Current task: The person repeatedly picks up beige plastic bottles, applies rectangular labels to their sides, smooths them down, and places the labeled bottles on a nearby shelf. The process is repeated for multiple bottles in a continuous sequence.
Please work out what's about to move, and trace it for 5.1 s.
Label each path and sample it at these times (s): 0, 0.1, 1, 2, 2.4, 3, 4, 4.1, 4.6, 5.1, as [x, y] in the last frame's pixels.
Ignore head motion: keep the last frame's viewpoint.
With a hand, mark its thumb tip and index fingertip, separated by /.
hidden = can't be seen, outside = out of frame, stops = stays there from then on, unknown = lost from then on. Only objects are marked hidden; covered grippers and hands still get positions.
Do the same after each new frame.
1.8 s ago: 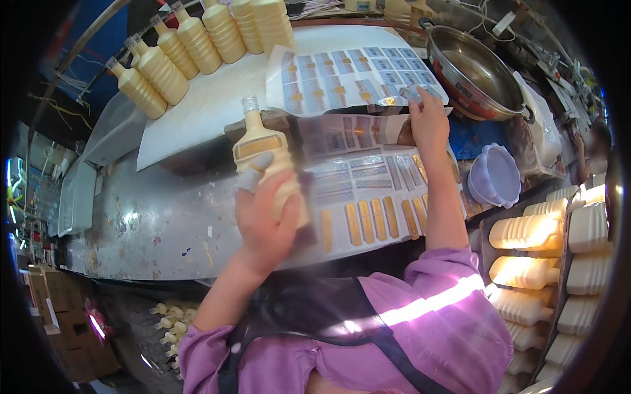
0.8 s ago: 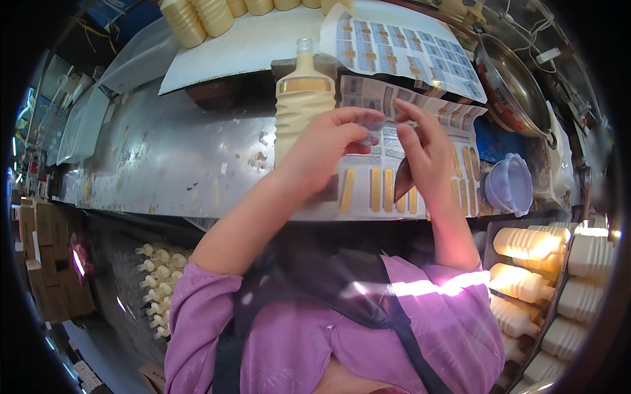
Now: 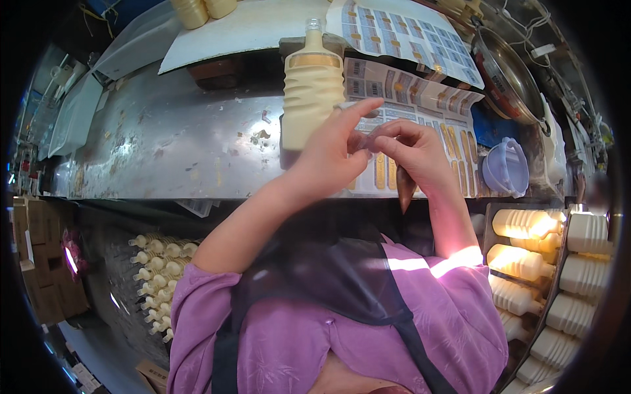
brown scraper card: [405, 187] [404, 185] hidden [357, 182] stops
clear rectangular label with gold crest: [367, 141] [368, 138] [274, 118] [321, 132] stops
left hand: [372, 152]/[380, 117] [368, 151]/[376, 126] [306, 153]/[291, 122] [292, 128]/[285, 139] [293, 131]/[285, 120] [296, 130]/[284, 116] [296, 130]/[284, 108] [300, 131]/[284, 109] [302, 132]/[284, 109] [307, 134]/[285, 109]
right hand: [379, 139]/[376, 144] [383, 137]/[379, 137] [525, 159]/[526, 161] [340, 133]/[343, 142] [344, 135]/[347, 141] [332, 134]/[338, 125] stops

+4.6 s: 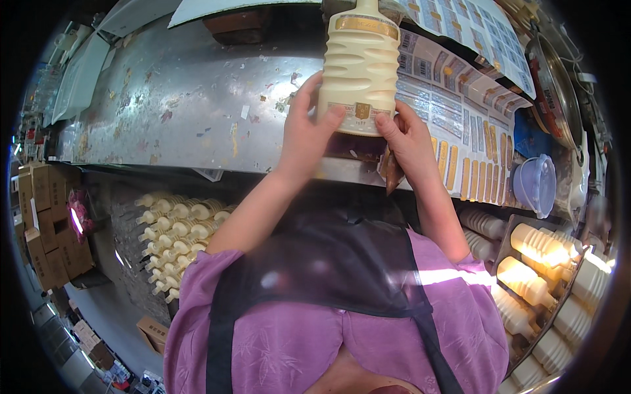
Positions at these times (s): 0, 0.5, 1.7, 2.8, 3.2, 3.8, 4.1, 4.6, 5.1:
brown scraper card: [392, 170] [393, 171] [394, 172] [399, 140] [401, 129] [393, 165] stops
left hand: [342, 107]/[321, 74] [347, 110]/[321, 74] [350, 114]/[320, 74] [322, 102]/[323, 81] [333, 105]/[322, 80] [335, 101]/[323, 80] [329, 100]/[325, 83] [337, 100]/[323, 80] [337, 101]/[326, 79]
right hand: [374, 115]/[377, 101] [377, 115]/[379, 100] [375, 115]/[378, 102] [364, 167]/[348, 156] [406, 121]/[415, 116] [378, 110]/[384, 95] stops

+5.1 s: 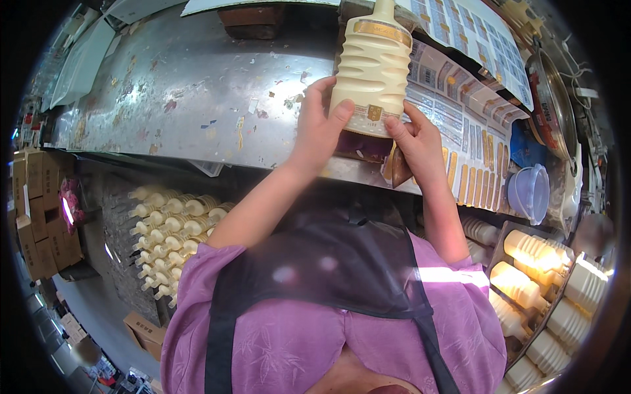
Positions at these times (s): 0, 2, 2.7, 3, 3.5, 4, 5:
brown scraper card: [400, 166] [482, 114] [482, 108] [490, 122] [453, 189] [407, 178] [397, 164]
clear rectangular label with gold crest: hidden [496, 75] [494, 72] [490, 92] [431, 135] [383, 121] [374, 115]
left hand: [348, 101]/[336, 80] [292, 50]/[287, 50] [323, 44]/[317, 43] [416, 83]/[426, 93] [418, 126]/[421, 111] [349, 114]/[340, 93] [327, 101]/[318, 87]
right hand: [385, 117]/[391, 101] [498, 91]/[495, 90] [494, 83]/[492, 86] [488, 91]/[486, 92] [437, 131]/[430, 116] [399, 125]/[397, 126] [398, 113]/[398, 109]

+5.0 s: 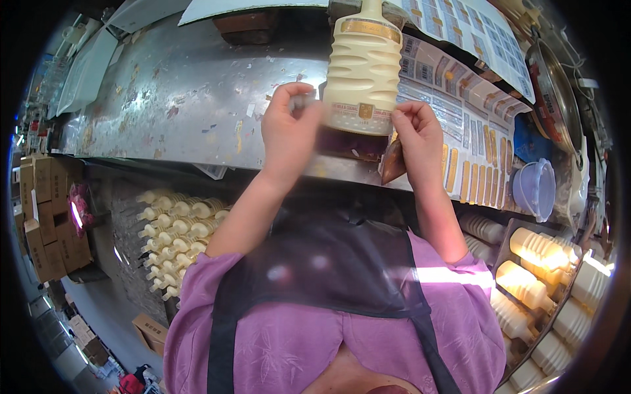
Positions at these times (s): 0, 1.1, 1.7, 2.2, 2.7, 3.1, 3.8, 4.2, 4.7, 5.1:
brown scraper card: [393, 163] [419, 163] hidden hidden [577, 166] [430, 174] [399, 170] [399, 170] [403, 166] [395, 168]
left hand: [320, 102]/[311, 89] [302, 101]/[301, 88] [398, 91]/[398, 82] [450, 90]/[458, 71] [310, 92]/[312, 74] [327, 98]/[326, 72] [345, 107]/[327, 73] [344, 107]/[326, 73] [341, 104]/[324, 71] [348, 109]/[327, 73]
right hand: [393, 111]/[393, 106] [412, 114]/[409, 104] [418, 133]/[418, 95] [588, 124]/[592, 126] [588, 136]/[588, 130] [419, 114]/[408, 98] [380, 116]/[380, 102] [379, 116]/[380, 104] [386, 108]/[381, 95] [379, 114]/[378, 99]

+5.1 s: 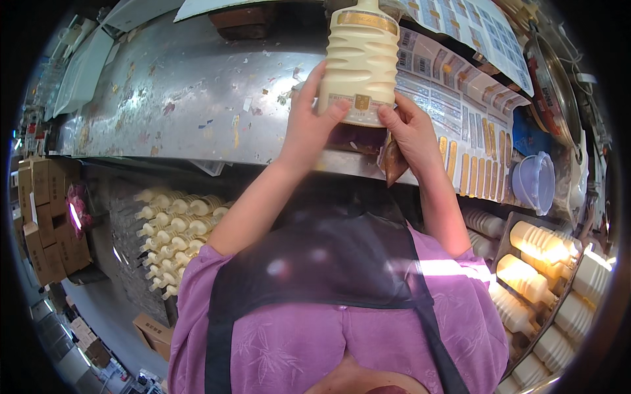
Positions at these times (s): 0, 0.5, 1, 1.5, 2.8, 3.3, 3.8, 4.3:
brown scraper card: [394, 161] [394, 160] [405, 110] [377, 116] [390, 153] [390, 153] [391, 153] [415, 103]
clear rectangular label with gold crest: [361, 103] [361, 103] [360, 104] [347, 110] [360, 105] [361, 103] [365, 104] [367, 102]
left hand: [347, 101]/[325, 66] [349, 101]/[327, 64] [350, 108]/[321, 66] [324, 93]/[319, 70] [326, 96]/[331, 76] [331, 91]/[336, 74] [332, 92]/[332, 76] [346, 123]/[325, 77]
right hand: [378, 106]/[377, 92] [378, 105]/[377, 90] [405, 101]/[399, 89] [375, 126]/[376, 106] [383, 104]/[375, 90] [383, 104]/[375, 91] [383, 104]/[375, 91] [422, 99]/[420, 88]

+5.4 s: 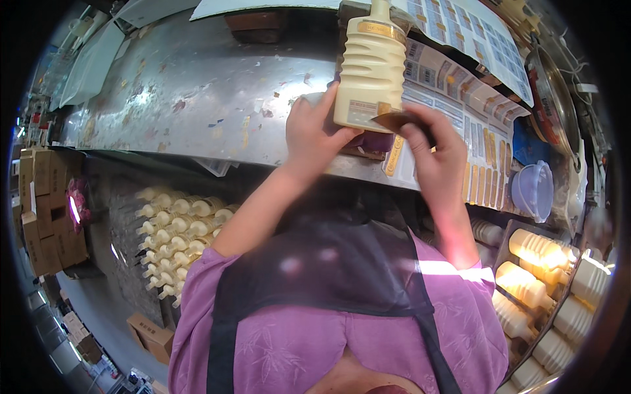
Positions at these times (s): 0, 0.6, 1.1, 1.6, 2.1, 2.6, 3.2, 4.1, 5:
brown scraper card: [396, 122] [406, 179] [395, 172] [398, 172] [416, 153] [341, 133] [387, 108] [404, 125] [384, 113]
clear rectangular label with gold crest: [378, 111] [359, 110] [362, 112] [368, 114] [375, 113] [388, 118] [363, 111] [369, 100] [366, 102]
left hand: [355, 129]/[337, 85] [350, 132]/[328, 80] [334, 98]/[335, 85] [340, 97]/[339, 86] [339, 98]/[347, 86] [333, 100]/[349, 90] [335, 113]/[336, 85] [355, 136]/[338, 92] [346, 121]/[335, 88]
right hand: [406, 128]/[402, 112] [402, 139]/[390, 110] [383, 113]/[382, 102] [386, 114]/[383, 102] [422, 106]/[406, 111] [363, 146]/[349, 131] [388, 111]/[396, 99] [411, 116]/[415, 110] [392, 133]/[391, 121]

